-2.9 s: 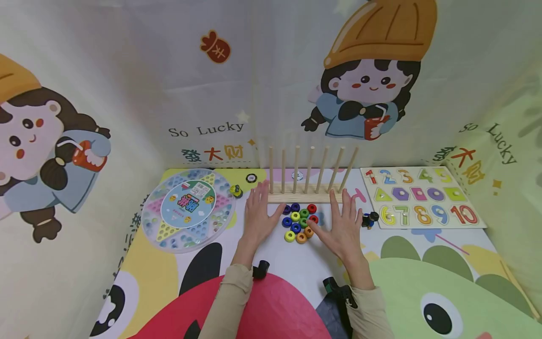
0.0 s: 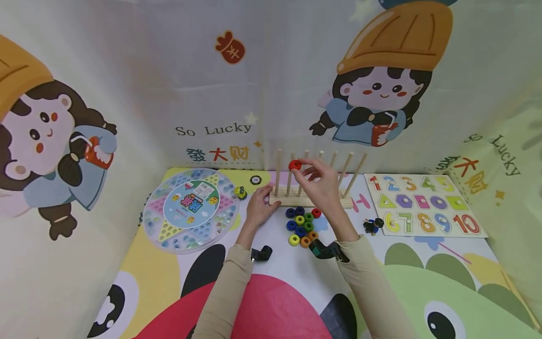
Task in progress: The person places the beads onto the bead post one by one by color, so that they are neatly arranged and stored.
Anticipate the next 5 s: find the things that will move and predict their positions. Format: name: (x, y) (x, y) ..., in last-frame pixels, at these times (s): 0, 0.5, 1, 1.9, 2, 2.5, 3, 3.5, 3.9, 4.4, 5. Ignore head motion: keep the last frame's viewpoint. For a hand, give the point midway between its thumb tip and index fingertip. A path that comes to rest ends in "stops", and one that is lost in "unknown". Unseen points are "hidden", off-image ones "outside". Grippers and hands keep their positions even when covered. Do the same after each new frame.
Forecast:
red ring bead: (295, 166) (282, 145) (276, 195) stops
red ring bead: (316, 213) (316, 213) (316, 213) (316, 212) (317, 212) (316, 206) (300, 180) (288, 150) (283, 147) (276, 190) (276, 190)
right hand: (295, 167) (281, 145) (283, 151) (318, 213) (318, 214) (316, 207) (300, 182) (289, 151) (281, 146) (290, 156) (306, 190)

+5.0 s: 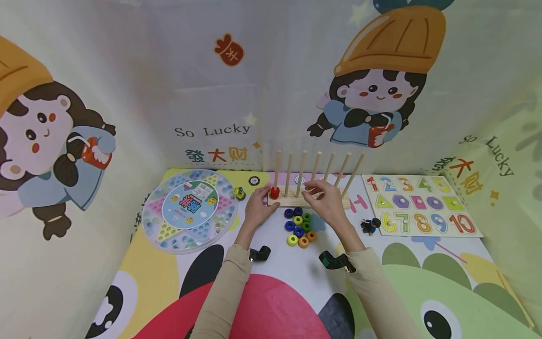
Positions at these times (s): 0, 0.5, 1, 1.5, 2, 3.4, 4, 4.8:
green ring bead: (307, 218) (307, 218) (306, 217) (306, 217) (307, 206) (292, 150) (286, 196) (286, 196)
right hand: (304, 190) (309, 212) (307, 218) (306, 218) (307, 208) (292, 149) (294, 153) (310, 203)

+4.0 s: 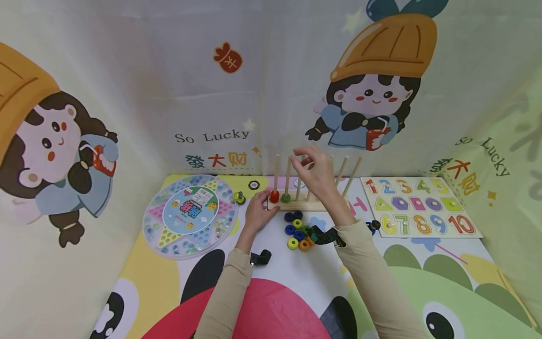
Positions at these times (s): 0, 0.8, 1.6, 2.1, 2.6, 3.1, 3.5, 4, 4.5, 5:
green ring bead: (307, 230) (307, 230) (309, 229) (309, 226) (308, 207) (302, 167) (293, 153) (286, 195) stops
right hand: (292, 156) (310, 205) (311, 224) (309, 228) (307, 208) (303, 169) (293, 154) (297, 157) (311, 210) (314, 239)

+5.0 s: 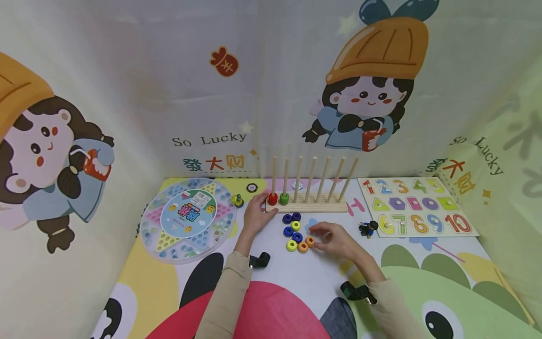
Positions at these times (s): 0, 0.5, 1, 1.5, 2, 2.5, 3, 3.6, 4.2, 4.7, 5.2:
orange ring bead: (310, 241) (310, 242) (313, 233) (314, 205) (307, 169) (302, 154) (295, 201) stops
right hand: (312, 240) (312, 245) (313, 236) (315, 207) (307, 172) (303, 156) (306, 160) (318, 202) (309, 244) (302, 254) (304, 243)

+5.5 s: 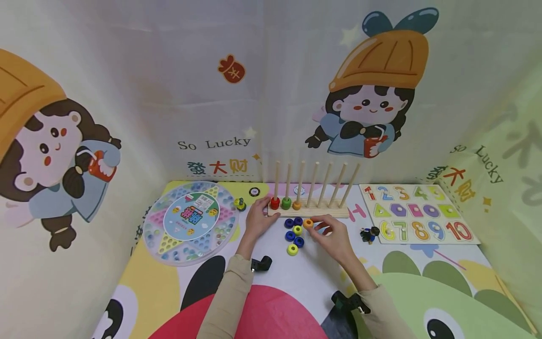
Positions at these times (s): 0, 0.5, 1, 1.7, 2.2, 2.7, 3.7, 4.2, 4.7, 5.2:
orange ring bead: (308, 223) (309, 188) (307, 163) (304, 161) (297, 202) stops
dark purple ring bead: (298, 221) (298, 221) (298, 221) (298, 221) (298, 221) (298, 221) (299, 222) (300, 223) (306, 218) (319, 188)
right hand: (309, 226) (311, 190) (308, 165) (305, 162) (312, 174) (313, 211) (302, 226) (302, 229) (308, 224) (320, 190)

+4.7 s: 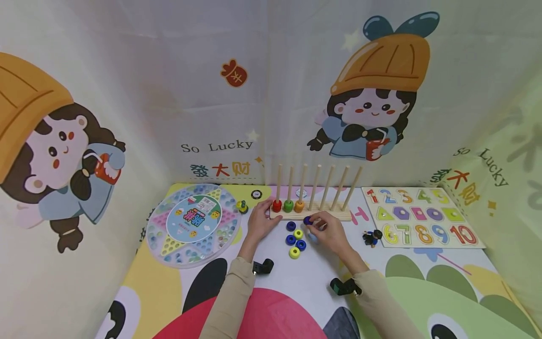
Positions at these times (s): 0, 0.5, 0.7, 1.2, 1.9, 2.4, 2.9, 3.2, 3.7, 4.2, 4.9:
dark purple ring bead: (308, 220) (321, 190) (325, 175) (316, 175) (309, 208) stops
dark purple ring bead: (290, 226) (290, 226) (290, 226) (290, 226) (290, 226) (290, 226) (291, 225) (296, 220) (313, 194) (322, 168) (311, 203)
right hand: (309, 226) (321, 192) (326, 177) (320, 166) (319, 197) (293, 224) (290, 228) (296, 222) (313, 195) (323, 168) (321, 170)

